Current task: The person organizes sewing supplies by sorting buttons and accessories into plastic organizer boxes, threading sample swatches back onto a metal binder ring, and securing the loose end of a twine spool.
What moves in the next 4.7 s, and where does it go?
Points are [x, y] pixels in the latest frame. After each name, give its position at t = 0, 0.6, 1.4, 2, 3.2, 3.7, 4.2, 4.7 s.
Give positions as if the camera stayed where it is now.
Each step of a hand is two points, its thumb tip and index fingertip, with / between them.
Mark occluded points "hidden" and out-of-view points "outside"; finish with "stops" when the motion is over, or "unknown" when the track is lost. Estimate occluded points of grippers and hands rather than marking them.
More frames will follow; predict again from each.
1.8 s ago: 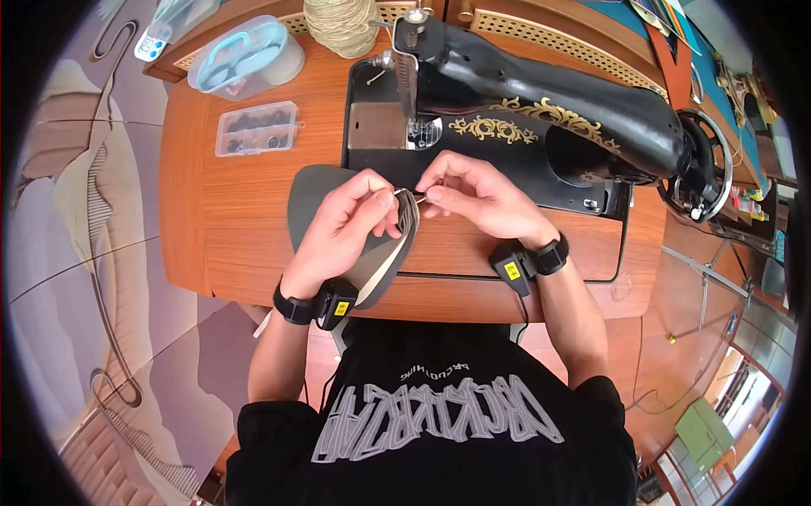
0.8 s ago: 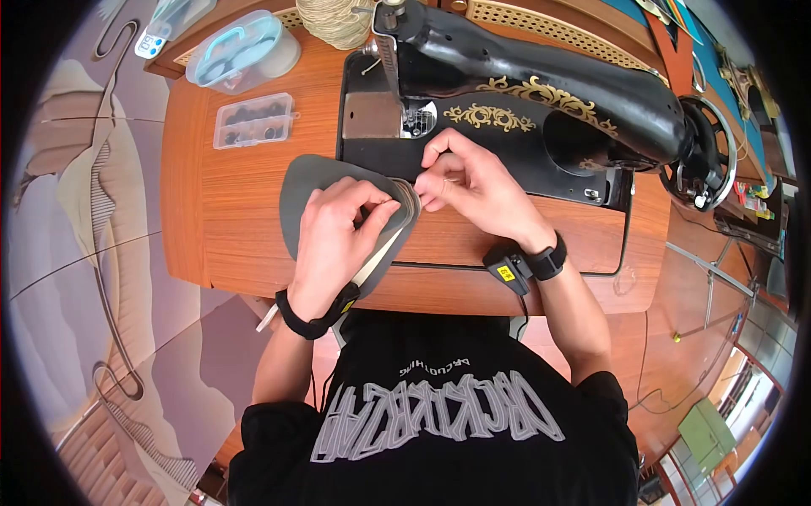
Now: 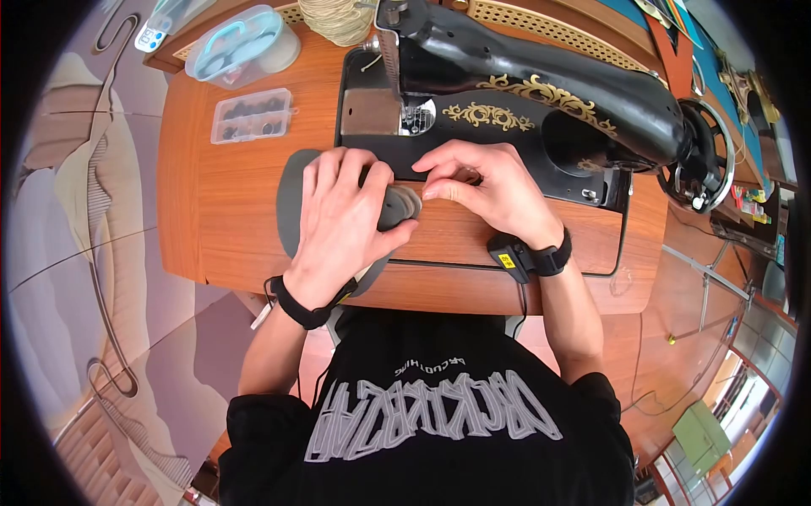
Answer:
stack of leather sample swatches: [336, 218] [333, 225] [284, 220] [277, 223] stops
metal binder ring: [423, 192] [431, 197] [477, 162] stops
left hand: [400, 216]/[389, 179] [401, 235]/[385, 204] [317, 191]/[288, 162] [321, 218]/[290, 172] [319, 222]/[290, 175] stops
right hand: [428, 189]/[419, 168] [420, 203]/[414, 195] [473, 166]/[490, 120] [458, 170]/[494, 153] [456, 288]/[453, 277] [450, 291]/[447, 280] [446, 300]/[443, 287] [449, 306]/[447, 290]

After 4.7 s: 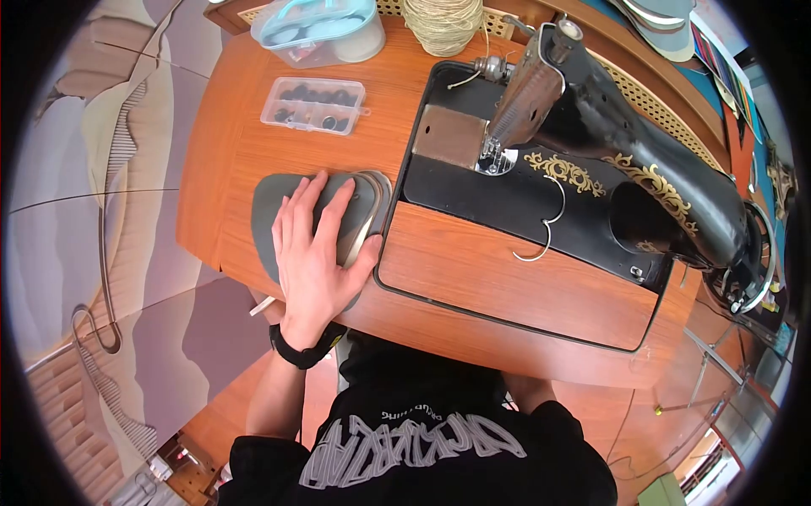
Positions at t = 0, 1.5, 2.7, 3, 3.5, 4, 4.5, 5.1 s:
stack of leather sample swatches: [317, 228] [327, 247] [323, 240] [327, 239] [349, 231] [338, 227] [336, 226] [330, 222]
left hand: [365, 239]/[344, 186] [333, 220]/[343, 195] [386, 233]/[375, 193] [394, 217]/[393, 193] [375, 196]/[358, 130] [347, 218]/[331, 174] [331, 204]/[307, 189] [297, 168]/[285, 159]
right hand: [470, 349]/[471, 332] [477, 266]/[467, 242] [457, 279]/[453, 253] stops

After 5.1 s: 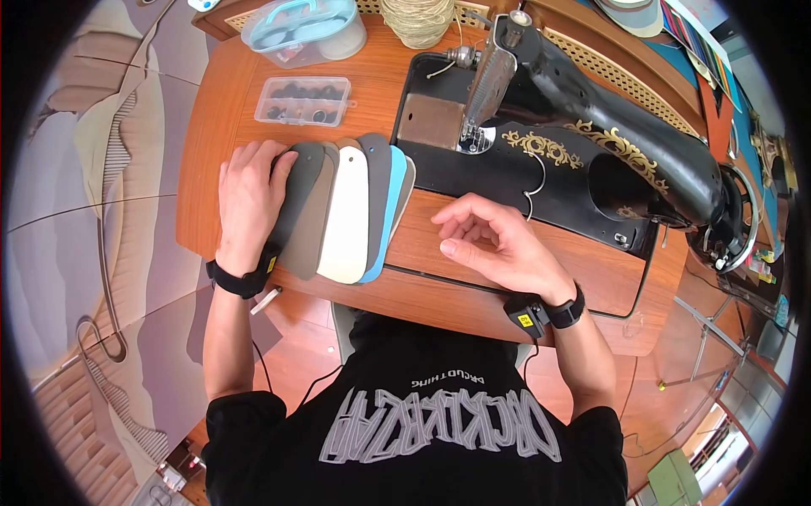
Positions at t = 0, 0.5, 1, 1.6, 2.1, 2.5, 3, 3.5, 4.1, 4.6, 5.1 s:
clear plastic organizer box: [303, 101] [303, 101] [303, 101] [303, 101] [303, 101] [303, 101] [303, 101] [303, 101] [303, 101] [340, 120] [460, 223]
left hand: [292, 159]/[280, 152] [311, 192]/[304, 147] [298, 175]/[302, 147] [301, 167]/[293, 132] [339, 214]/[320, 161] [341, 190]/[339, 160] [346, 206]/[330, 154] [329, 192]/[323, 153] [295, 134]/[288, 88] [324, 156]/[322, 95] [427, 260]/[448, 182]
right hand: [442, 249]/[438, 226] [443, 247]/[438, 226] [443, 247]/[438, 224] [443, 247]/[438, 224] [440, 247]/[439, 223] [441, 247]/[440, 225] [439, 253]/[437, 228] [440, 252]/[438, 228] [439, 254]/[437, 227] [443, 253]/[441, 217] [482, 261]/[481, 184]

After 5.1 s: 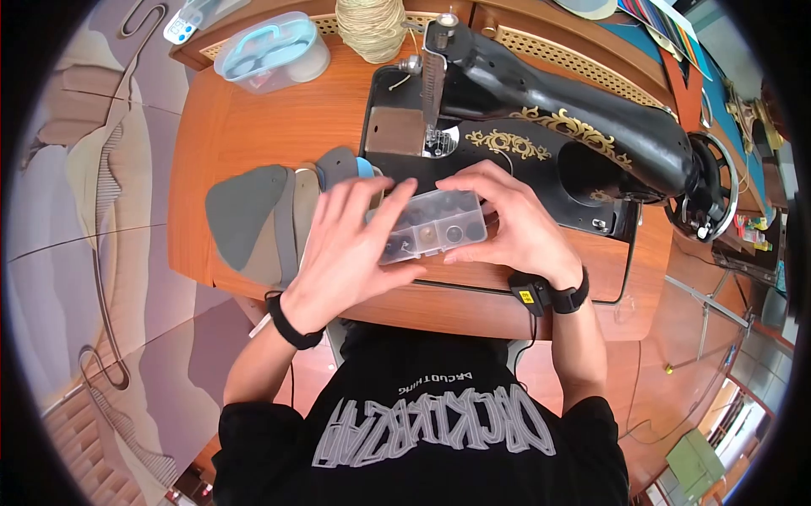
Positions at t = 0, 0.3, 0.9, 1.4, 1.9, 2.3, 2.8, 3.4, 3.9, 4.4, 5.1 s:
stack of leather sample swatches: [285, 221] [288, 222] [272, 204] stops
clear plastic organizer box: [428, 225] [443, 213] [443, 212] [456, 200] [431, 228] [435, 243] [447, 231] [457, 229] [475, 201] [474, 185] [468, 228]
tan button: [428, 235] [444, 223] [439, 223] [443, 224] [430, 248] [448, 258] [470, 244] hidden hidden hidden hidden
silver-rimmed black button: [455, 233] [466, 220] [463, 218] [465, 212] [452, 233] [462, 245] hidden hidden hidden hidden [470, 161]
left hand: [402, 264]/[412, 186] [353, 239]/[363, 178] [432, 251]/[435, 170] [440, 238]/[471, 168] [415, 217]/[438, 187] [401, 185]/[428, 187] [397, 172]/[432, 148] [404, 135]/[409, 182] [384, 210]/[397, 194] [403, 198]/[395, 188] [380, 216]/[388, 191]
right hand: [453, 260]/[444, 184] [464, 249]/[462, 178] [459, 249]/[461, 172] [466, 243]/[463, 159] [463, 255]/[451, 156] [498, 224]/[491, 198] [473, 269]/[481, 209] [493, 237]/[494, 221] [489, 230]/[493, 204] [488, 216]/[494, 181] [484, 233]/[483, 209]

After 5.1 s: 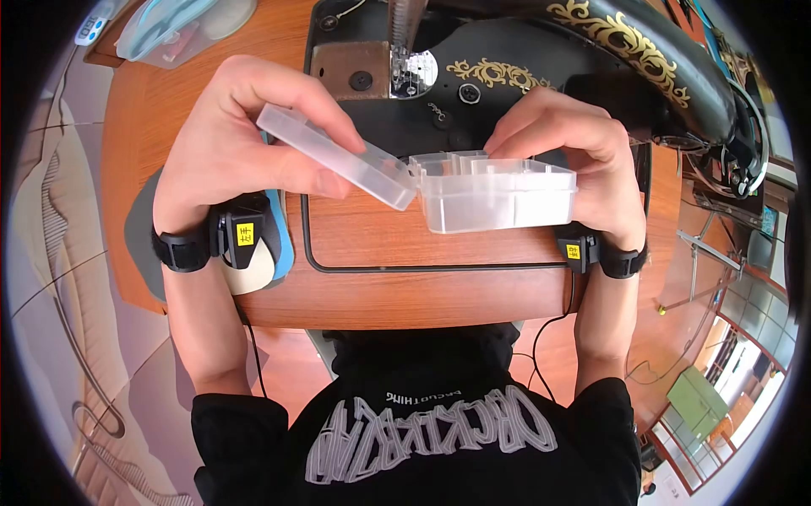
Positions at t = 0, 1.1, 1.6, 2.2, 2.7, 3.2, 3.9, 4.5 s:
clear plastic organizer box: [482, 192] [426, 217] [413, 211] [362, 108] [376, 83] [359, 83] [377, 96] [383, 98]
left hand: [341, 190]/[348, 149] [262, 116]/[310, 139] [301, 146]/[310, 132] [295, 155]/[302, 119] [301, 134]/[298, 99] [280, 117]/[285, 96] [297, 128]/[298, 105] [302, 133]/[298, 101]
right hand: [499, 197]/[498, 161] [480, 240]/[483, 194] [495, 262]/[490, 199] [559, 66]/[546, 57] [474, 86]/[503, 46] [477, 96]/[502, 48] stops

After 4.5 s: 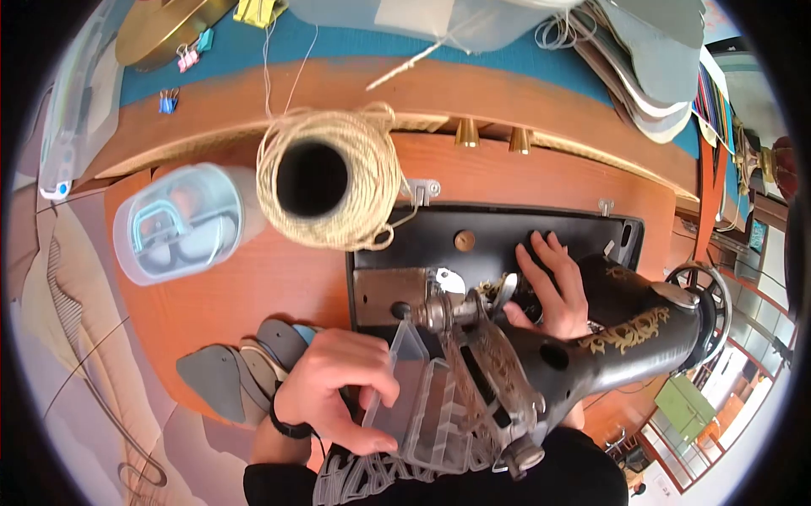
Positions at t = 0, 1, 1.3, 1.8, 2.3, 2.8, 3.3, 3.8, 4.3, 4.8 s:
clear plastic organizer box: [437, 411] [390, 424] [386, 407] [354, 407] [360, 400] [366, 389] [383, 382] [401, 372] [382, 391] [338, 381]
black button: hidden [509, 353] [509, 353] [507, 344] [490, 342] stops
black button with metal clasp: [525, 320] [525, 320] [525, 320] [525, 320] [525, 320] [522, 330] [492, 341] [492, 348] stops
left hand: [397, 439]/[381, 405] [299, 463]/[326, 401] [244, 445]/[312, 403] [224, 410]/[281, 391] [235, 403]/[281, 390] [246, 395]/[288, 384] [283, 401]/[299, 385] [345, 398]/[323, 391] [327, 413]/[332, 388] [263, 357]/[237, 332]
right hand: [494, 306]/[521, 251] [513, 338]/[524, 310] [499, 349]/[504, 328] [506, 349]/[504, 334] [527, 342]/[529, 333] [532, 335]/[530, 325] [509, 346]/[507, 340] [504, 353]/[510, 342] [506, 353]/[512, 338] [516, 352]/[523, 338]

